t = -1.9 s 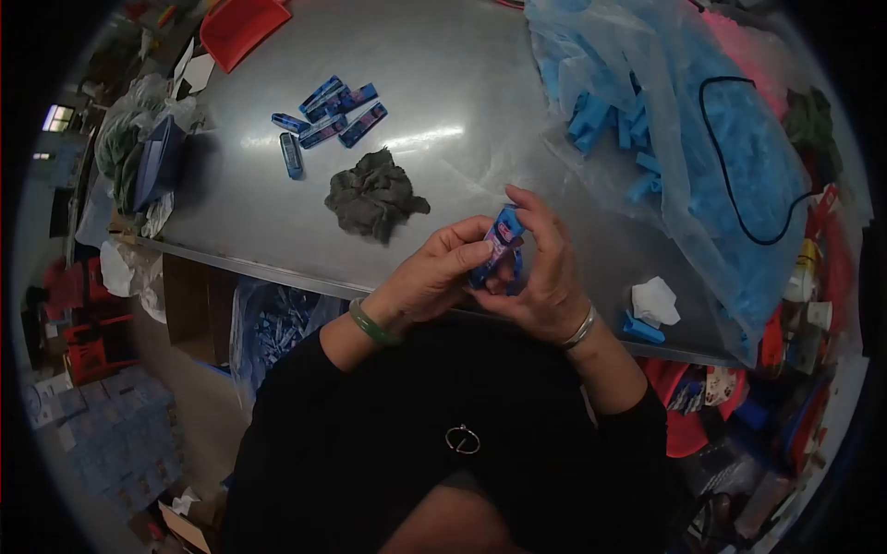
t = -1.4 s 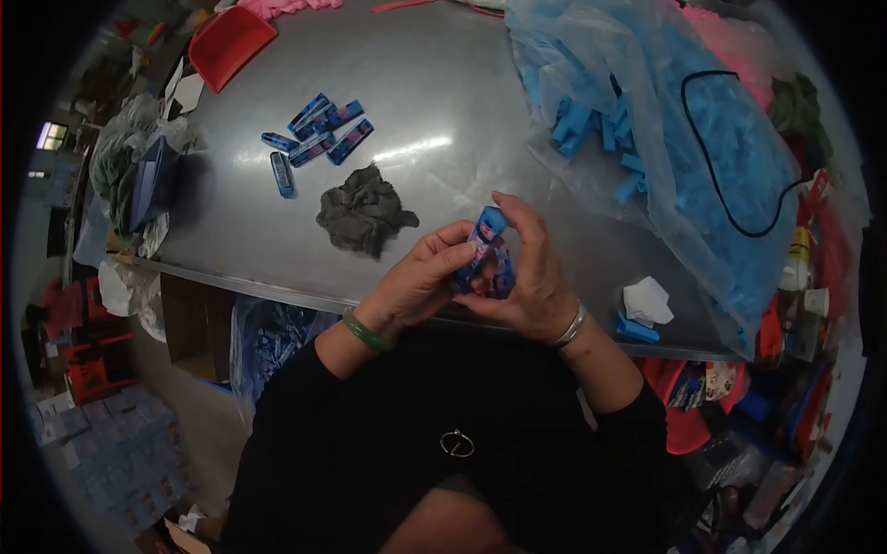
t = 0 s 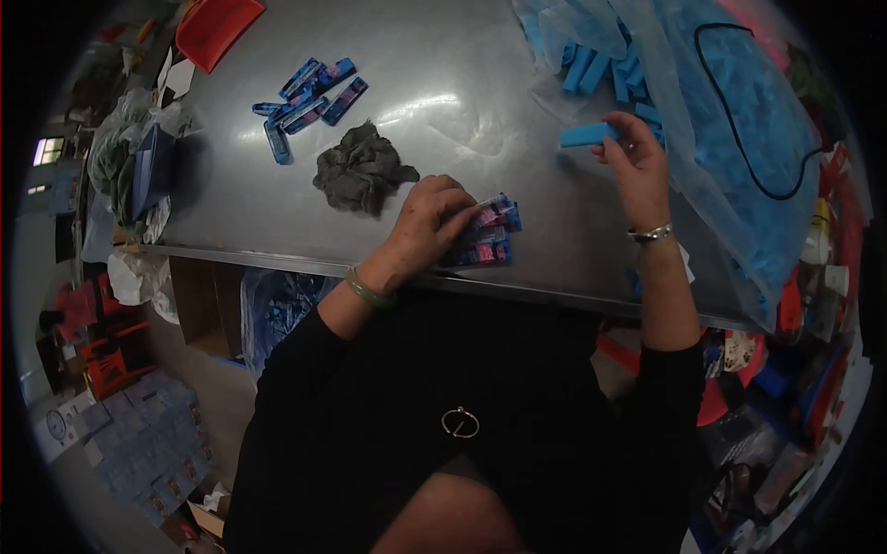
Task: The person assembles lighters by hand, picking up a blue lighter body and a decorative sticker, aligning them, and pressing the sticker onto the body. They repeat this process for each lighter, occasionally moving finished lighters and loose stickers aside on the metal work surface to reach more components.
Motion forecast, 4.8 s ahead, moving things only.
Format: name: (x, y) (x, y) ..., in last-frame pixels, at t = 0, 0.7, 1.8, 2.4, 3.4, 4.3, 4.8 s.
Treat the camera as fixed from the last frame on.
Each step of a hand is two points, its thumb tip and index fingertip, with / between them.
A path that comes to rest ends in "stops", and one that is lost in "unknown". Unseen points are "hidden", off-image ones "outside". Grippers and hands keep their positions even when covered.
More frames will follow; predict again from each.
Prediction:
blue lighter body: (589, 134) (537, 186) (484, 215) (481, 217) (298, 134) stops
printed blue and pink sleeve: (481, 212) (486, 219) (484, 215) (481, 217) (298, 134) stops
blue lighter body: hidden hidden hidden hidden hidden (578, 148) (545, 180)
left hand: (473, 215)/(469, 211) (474, 223)/(476, 219) (480, 205)/(496, 205) (475, 200)/(499, 210) (487, 224)/(473, 203) (471, 223)/(469, 218) (469, 219)/(473, 211)
right hand: (602, 135)/(602, 117) (569, 172)/(554, 155) (480, 264)/(502, 174) (476, 261)/(496, 166) (582, 92)/(592, 69) (604, 167)/(601, 145) (597, 152)/(579, 142)

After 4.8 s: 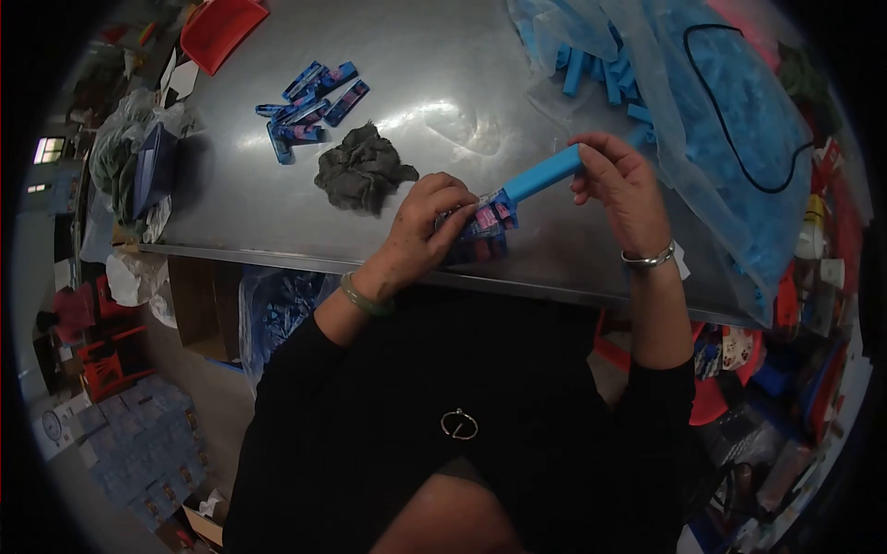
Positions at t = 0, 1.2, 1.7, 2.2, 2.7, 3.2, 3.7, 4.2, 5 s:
blue lighter body: (542, 175) (489, 206) (481, 214) (299, 95) hidden hidden hidden hidden hidden
printed blue and pink sleeve: (486, 215) (489, 206) (481, 214) (299, 95) hidden hidden hidden hidden hidden
blue lighter body: hidden hidden hidden hidden hidden (568, 127) (559, 152) (536, 164) (506, 181)
printed blue and pink sleeve: hidden hidden hidden (483, 202) (483, 202) (480, 197) (485, 187) (489, 193) (503, 187)
left hand: (469, 214)/(473, 206) (486, 199)/(500, 193) (475, 190)/(500, 203) (312, 93)/(300, 79) (475, 213)/(469, 191) (468, 206)/(463, 198) (462, 188)/(468, 178) (476, 199)/(486, 188) (496, 192)/(510, 188)
right hand: (591, 146)/(573, 138) (486, 242)/(502, 174) (473, 257)/(495, 168) (576, 91)/(593, 83) (572, 65)/(591, 55) (578, 124)/(581, 108) (596, 143)/(589, 123) (566, 134)/(554, 124) (514, 202)/(526, 153)

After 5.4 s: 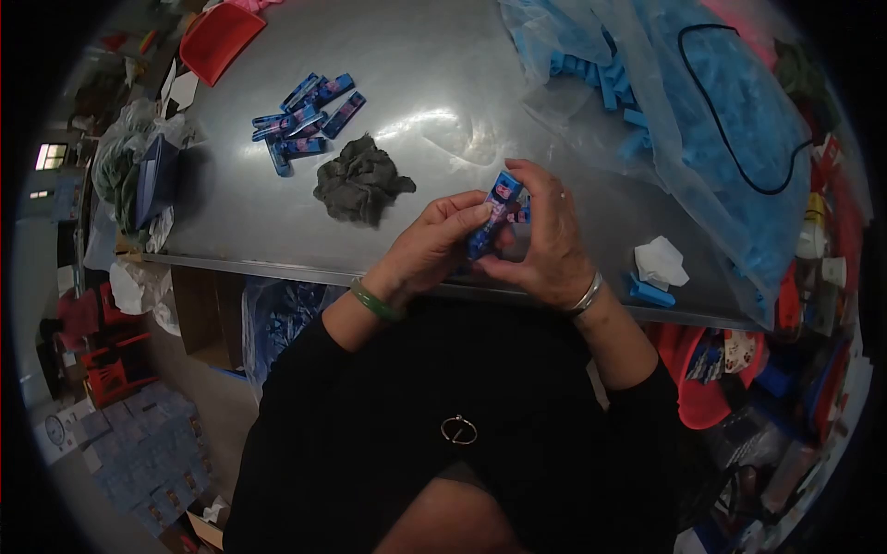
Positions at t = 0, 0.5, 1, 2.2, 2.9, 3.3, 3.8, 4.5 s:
blue lighter body: (493, 215) (488, 221) (487, 216) (337, 76) hidden hidden hidden hidden
printed blue and pink sleeve: (493, 215) (487, 220) (486, 215) (338, 74) hidden hidden hidden hidden
blue lighter body: hidden hidden hidden hidden (614, 117) (585, 166) (579, 205) (587, 202)
printed blue and pink sleeve: hidden hidden hidden (506, 206) (506, 206) (507, 206) (488, 191) (501, 208)
left hand: (486, 204)/(509, 212) (480, 211)/(507, 212) (480, 209)/(504, 205) (347, 82)/(339, 72) (493, 209)/(494, 192) (493, 204)/(489, 199) (470, 190)/(467, 188) (478, 210)/(480, 205)
right hand: (488, 255)/(514, 169) (488, 257)/(504, 174) (484, 256)/(502, 174) (602, 122)/(607, 94) (614, 122)/(613, 103) (599, 165)/(598, 145) (594, 215)/(594, 185) (584, 215)/(583, 184)

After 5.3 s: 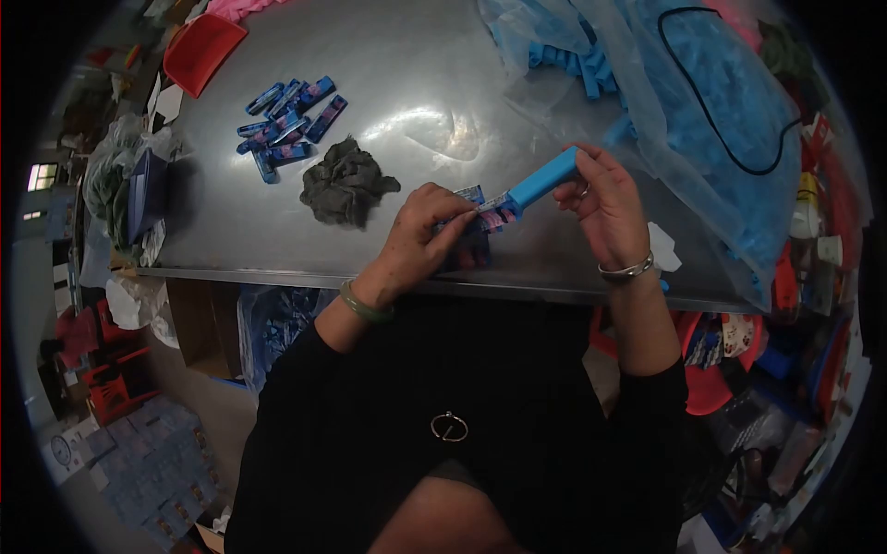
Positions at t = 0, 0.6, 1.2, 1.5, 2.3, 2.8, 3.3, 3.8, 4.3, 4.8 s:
blue lighter body: (543, 179) (513, 185) (476, 222) (472, 224) (418, 146) hidden hidden hidden hidden hidden
printed blue and pink sleeve: (489, 215) (474, 213) (474, 220) (470, 221) (416, 142) hidden hidden hidden hidden hidden
blue lighter body: hidden hidden hidden hidden hidden hidden (577, 125) (555, 151) (547, 140) (521, 160)
printed blue and pink sleeve: hidden hidden hidden hidden (454, 197) (454, 197) (460, 201) (451, 194) (466, 193) (472, 200)
left hand: (468, 220)/(474, 212) (483, 216)/(490, 205) (474, 199)/(500, 208) (462, 192)/(494, 214) (419, 125)/(440, 134) (443, 199)/(435, 179) (454, 214)/(449, 197) (454, 203)/(442, 195) (458, 204)/(460, 199) (462, 208)/(467, 198)
right hand: (588, 155)/(568, 147) (535, 177)/(545, 149) (472, 263)/(485, 168) (473, 268)/(477, 172) (510, 149)/(535, 88) (580, 85)/(592, 75) (583, 137)/(586, 122) (556, 156)/(553, 136) (564, 137)/(559, 111) (543, 135)/(534, 119)

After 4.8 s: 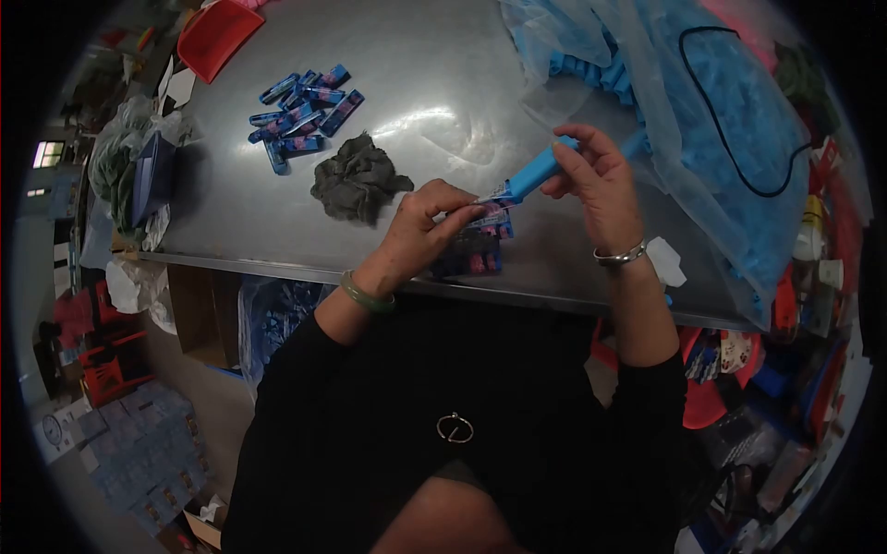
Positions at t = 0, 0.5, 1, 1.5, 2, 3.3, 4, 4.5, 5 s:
blue lighter body: (539, 169) (509, 188) (500, 205) (493, 202) hidden hidden hidden hidden hidden
printed blue and pink sleeve: (489, 206) (506, 194) (501, 204) (494, 200) hidden hidden hidden hidden hidden
blue lighter body: hidden hidden hidden hidden hidden hidden (567, 152) (562, 156) (547, 173)
printed blue and pink sleeve: hidden hidden hidden hidden (482, 223) (491, 211) (496, 195) (502, 200) (500, 209)
left hand: (477, 213)/(482, 203) (500, 212)/(507, 199) (494, 205)/(511, 206) (485, 195)/(511, 197) (394, 134)/(385, 111) (478, 208)/(475, 207) (482, 196)/(482, 190) (483, 203)/(485, 198) (486, 209)/(492, 207)
right hand: (563, 146)/(554, 129) (527, 167)/(529, 151) (494, 247)/(520, 162) (490, 245)/(514, 156) (619, 92)/(624, 76) (593, 80)/(609, 76) (578, 148)/(577, 129) (611, 146)/(590, 135) (575, 160)/(561, 143)

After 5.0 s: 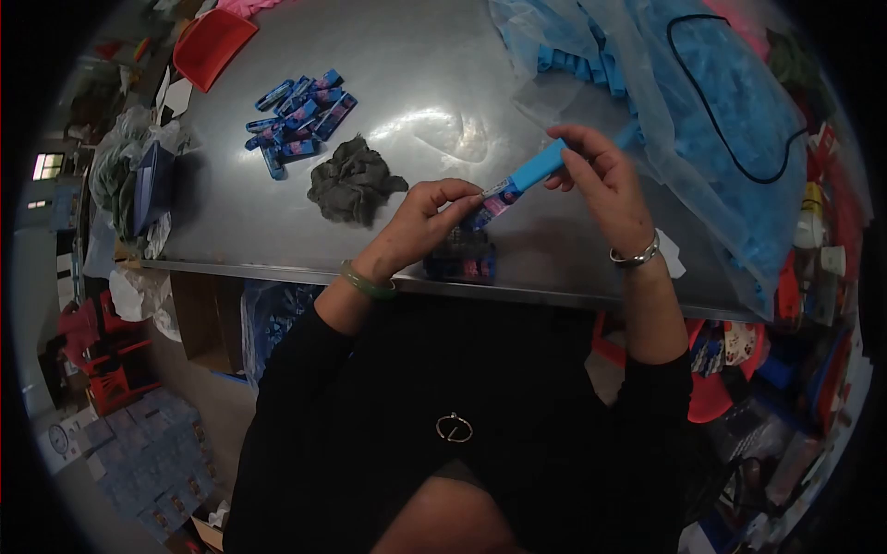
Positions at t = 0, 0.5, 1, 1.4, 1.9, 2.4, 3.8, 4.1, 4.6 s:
blue lighter body: (536, 168) (487, 202) (482, 210) (456, 172) hidden hidden hidden hidden hidden
printed blue and pink sleeve: (491, 205) (487, 202) (480, 209) (455, 171) hidden hidden hidden hidden hidden
blue lighter body: hidden hidden hidden hidden hidden (575, 79) (513, 179) (485, 196) (477, 209)
printed blue and pink sleeve: hidden hidden hidden hidden (458, 239) (464, 240) (470, 216) (478, 205) (477, 209)
left hand: (478, 206)/(484, 204) (489, 199)/(503, 202) (481, 191)/(510, 194) (459, 164)/(473, 165) (436, 229)/(435, 204) (454, 256)/(453, 242) (453, 217)/(458, 215) (473, 217)/(483, 213) (463, 201)/(489, 208)
right hand: (564, 152)/(550, 136) (492, 235)/(506, 163) (478, 252)/(497, 154) (510, 197)/(535, 118) (614, 76)/(616, 66) (573, 97)/(578, 86) (533, 166)/(525, 149) (497, 198)/(505, 161) (472, 250)/(492, 163)

